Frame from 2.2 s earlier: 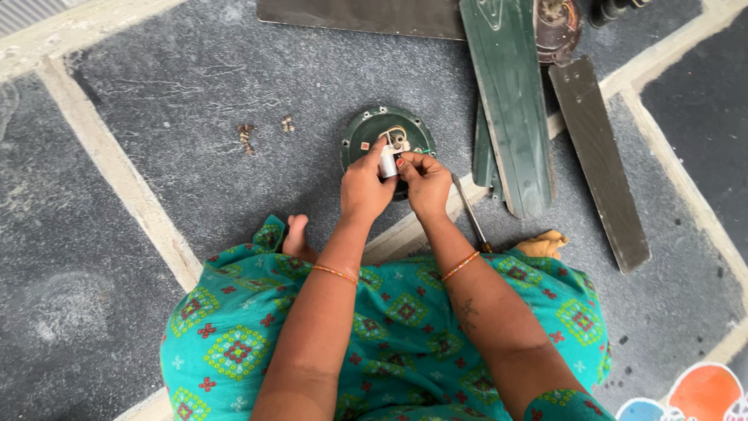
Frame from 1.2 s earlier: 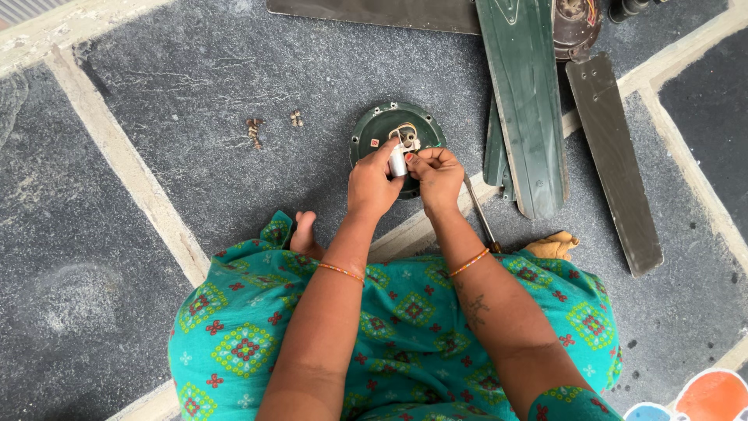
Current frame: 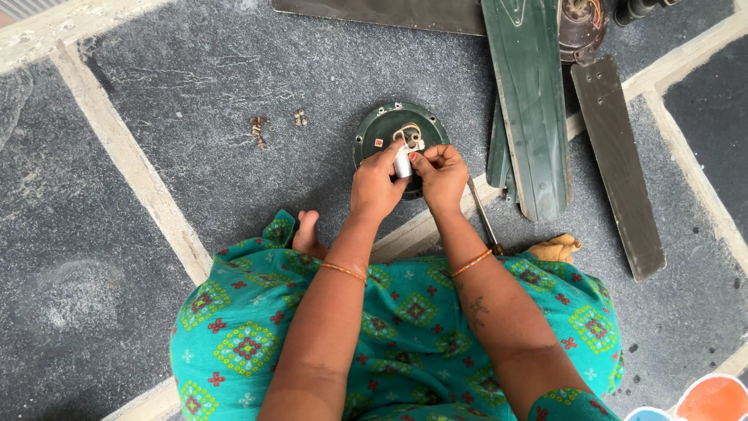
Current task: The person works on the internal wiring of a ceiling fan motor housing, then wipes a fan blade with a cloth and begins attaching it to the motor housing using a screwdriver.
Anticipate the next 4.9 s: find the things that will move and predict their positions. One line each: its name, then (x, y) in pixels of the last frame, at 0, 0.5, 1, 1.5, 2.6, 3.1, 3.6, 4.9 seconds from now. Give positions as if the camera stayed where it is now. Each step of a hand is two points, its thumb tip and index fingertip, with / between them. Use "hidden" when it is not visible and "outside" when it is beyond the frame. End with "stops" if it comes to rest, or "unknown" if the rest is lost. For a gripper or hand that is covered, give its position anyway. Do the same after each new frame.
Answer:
small orange-handled screwdriver: (443, 236) (443, 236) (443, 236) (443, 236) (443, 236) (449, 227) (419, 182) (416, 184)
right hand: (414, 154)/(424, 156) (415, 154)/(426, 156) (415, 153)/(427, 159) (416, 154)/(429, 160) (456, 153)/(463, 163) (448, 223)/(459, 217) (420, 195)/(425, 179) (415, 201)/(424, 181)

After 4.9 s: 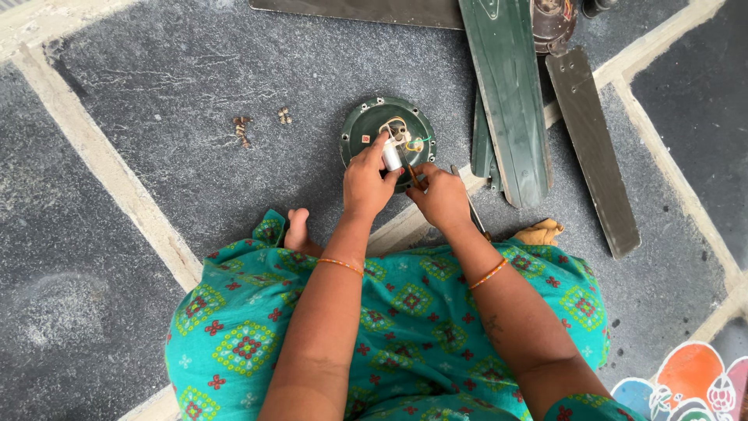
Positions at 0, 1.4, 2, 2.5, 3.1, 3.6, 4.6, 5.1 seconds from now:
small orange-handled screwdriver: (413, 174) (420, 197) (403, 185) (403, 181) (404, 178) (406, 178) (414, 176) (414, 176)
round green fan motor housing: (388, 144) (396, 160) (379, 152) stops
left hand: (399, 171)/(386, 133) (371, 225)/(362, 162) (379, 190)/(370, 151) (385, 180)/(374, 151) stops
right hand: (408, 192)/(415, 172) (413, 198)/(419, 189) (410, 190)/(402, 181) (402, 192)/(407, 181) (402, 179)/(410, 173) (402, 176)/(405, 176) (410, 171)/(413, 172) (410, 170)/(414, 172)

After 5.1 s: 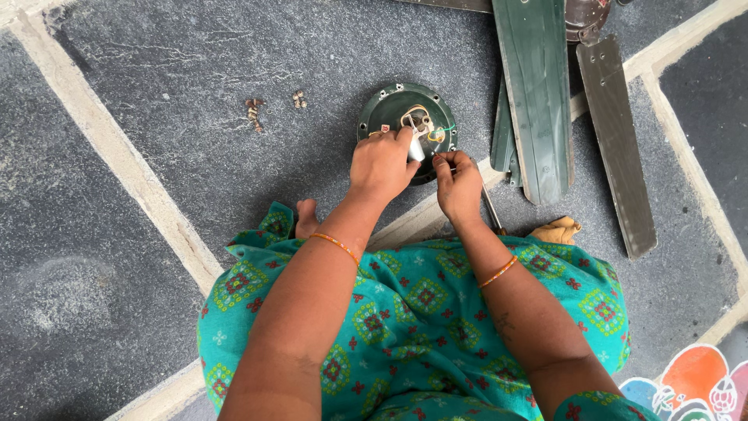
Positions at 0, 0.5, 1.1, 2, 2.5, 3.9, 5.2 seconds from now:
left hand: (415, 164)/(405, 141) (415, 165)/(405, 143) (416, 164)/(405, 142) (417, 163)/(409, 136) (417, 161)/(410, 132) (430, 159)/(406, 122) (429, 160)/(412, 114)

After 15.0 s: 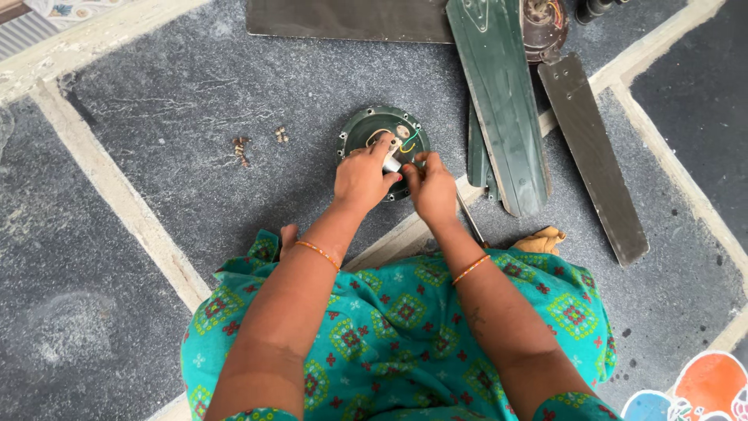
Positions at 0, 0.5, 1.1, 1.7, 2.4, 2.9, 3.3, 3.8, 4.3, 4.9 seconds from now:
left hand: (399, 177)/(388, 134) (385, 167)/(393, 129) (393, 172)/(393, 133) stops
right hand: (408, 168)/(418, 161) (414, 174)/(420, 168) (404, 181)/(412, 176) (413, 175)/(420, 171) stops

